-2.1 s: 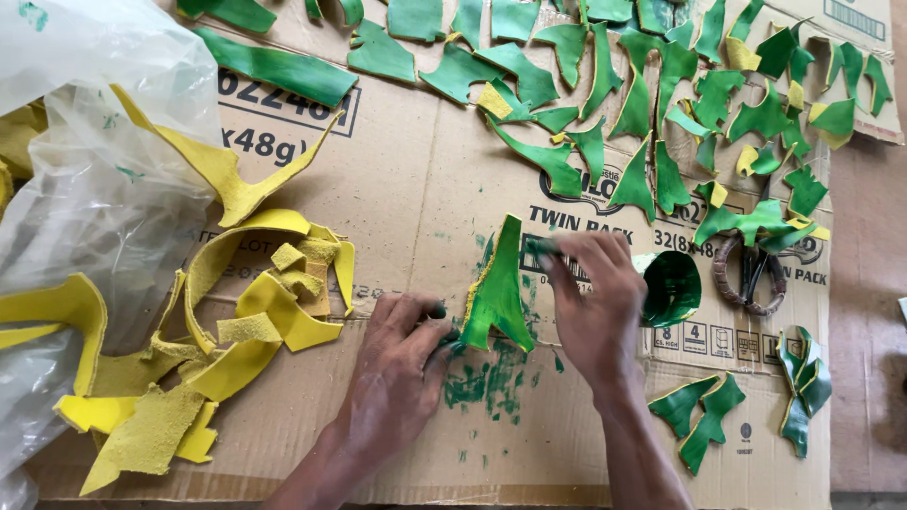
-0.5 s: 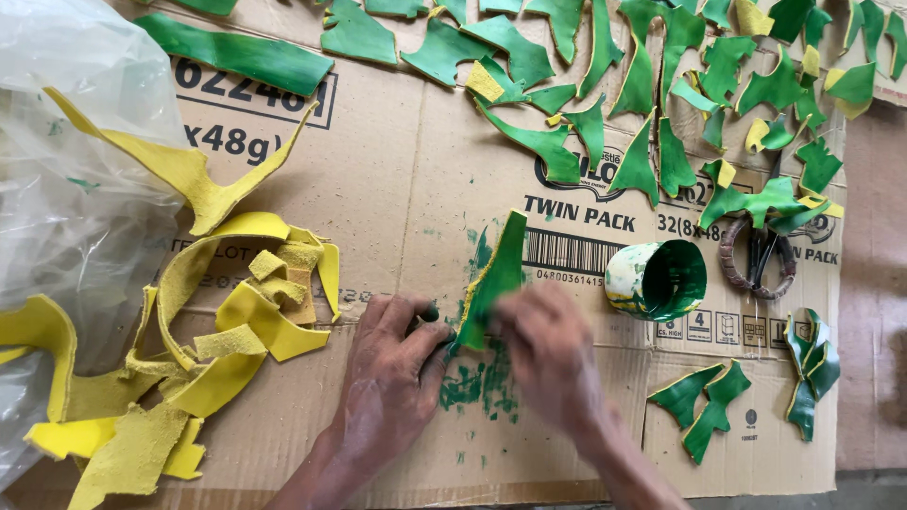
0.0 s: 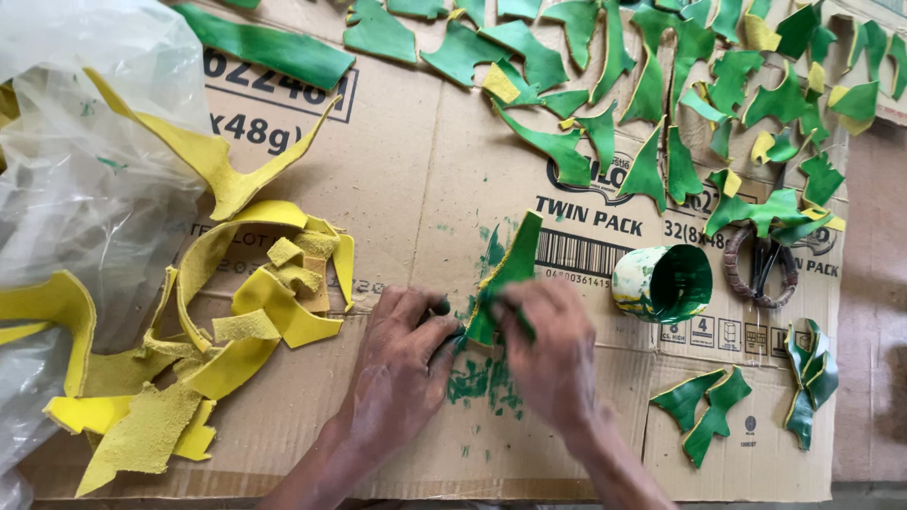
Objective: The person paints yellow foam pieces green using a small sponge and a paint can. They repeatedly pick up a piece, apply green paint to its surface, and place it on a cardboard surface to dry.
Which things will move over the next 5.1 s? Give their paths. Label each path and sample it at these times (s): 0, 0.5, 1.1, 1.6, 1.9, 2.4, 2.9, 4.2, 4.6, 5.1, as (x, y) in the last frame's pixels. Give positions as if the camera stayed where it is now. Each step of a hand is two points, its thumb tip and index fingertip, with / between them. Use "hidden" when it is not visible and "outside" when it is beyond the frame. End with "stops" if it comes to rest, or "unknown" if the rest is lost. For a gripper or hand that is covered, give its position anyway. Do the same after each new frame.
small green-stained sponge: (495, 302) (542, 346) (541, 441) (531, 415) (525, 401) (515, 385) (503, 376) (479, 385) (536, 386) (544, 381)
green-painted forked foam piece: (510, 272) (502, 286) (509, 287) (479, 258) (469, 252) (429, 151) (407, 98) (399, 102) stops
yellow foam piece with curled prongs: (285, 306) (285, 306) (285, 306) (285, 306) (285, 306) (285, 306) (285, 306) (307, 303) (469, 309) (492, 321)
left hand: (452, 351)/(454, 327) (469, 366)/(450, 315) (492, 343)/(477, 262) (419, 233)/(464, 156) (446, 300)/(428, 173) (370, 155)/(385, 57) (370, 121)/(355, 14) (316, 321)/(281, 275) (462, 314)/(449, 276) (487, 315)/(508, 300)
right hand: (495, 307)/(495, 295) (546, 359)/(555, 345) (550, 448)/(552, 431) (540, 420)/(547, 406) (533, 404)/(541, 392) (516, 388)/(524, 376) (509, 387)/(515, 372) (482, 396)/(491, 379) (542, 395)/(561, 380) (545, 391)/(568, 374)

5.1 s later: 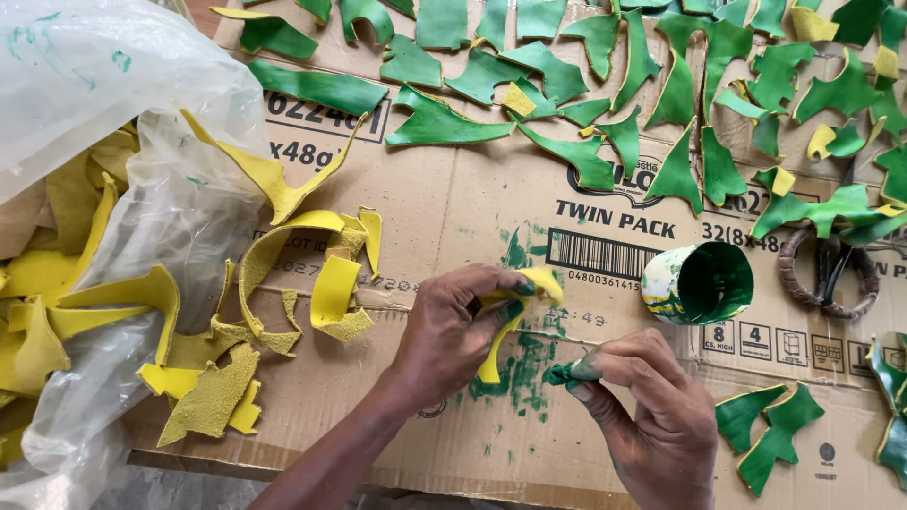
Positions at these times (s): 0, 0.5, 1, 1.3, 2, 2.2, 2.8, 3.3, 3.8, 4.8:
small green-stained sponge: (565, 374) (570, 369) (560, 366) (567, 359) (581, 319) (564, 317) (565, 294) (566, 351) (552, 327) (560, 312)
yellow foam piece with curled prongs: (510, 312) (510, 307) (497, 326) (499, 325) (503, 328) (502, 318) (496, 334) (499, 332) (505, 324) (510, 319)
left hand: (511, 309)/(530, 294) (491, 331)/(506, 288) (481, 314)/(484, 298) (462, 353)/(483, 295) (485, 353)/(493, 282) (501, 343)/(489, 263) (506, 289)/(495, 219) (542, 243)/(532, 196) (533, 203)/(531, 176) (451, 135)/(463, 107)
right hand: (569, 386)/(588, 368) (571, 383)/(589, 363) (560, 382)/(572, 362) (569, 374)/(578, 355) (596, 337)/(596, 307) (577, 324)/(579, 301) (576, 298)/(577, 283) (574, 358)/(568, 341) (555, 336)/(556, 318) (568, 320)/(568, 303)

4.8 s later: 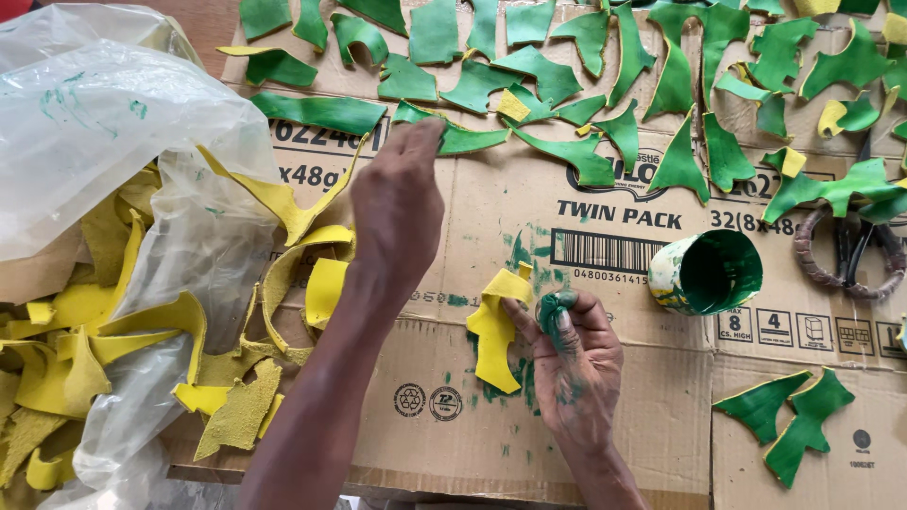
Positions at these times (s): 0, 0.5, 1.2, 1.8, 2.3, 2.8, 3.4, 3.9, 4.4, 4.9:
small green-stained sponge: (553, 312) (564, 327) (607, 349) (614, 364) (573, 309) (547, 284) (544, 266) stops
yellow foam piece with curled prongs: (495, 323) (499, 326) (504, 297) (503, 309) (500, 317) (494, 323) (498, 321) (495, 311) (495, 319) (498, 308)
left hand: (429, 146)/(438, 119) (474, 338)/(504, 296) (506, 345)/(528, 284) (487, 339)/(497, 281) (506, 320)/(523, 258) (506, 317)/(442, 226) (517, 471)/(535, 428) (507, 439)/(515, 379) (487, 419)/(489, 353) (499, 378)/(505, 311)
right hand: (561, 319)/(561, 302) (570, 332)/(570, 317) (618, 354)/(616, 338) (623, 372)/(620, 354) (581, 315)/(579, 300) (556, 288)/(556, 274) (552, 269)/(551, 256) (549, 273)/(549, 260) (545, 270)/(545, 257) (552, 274)/(554, 259)

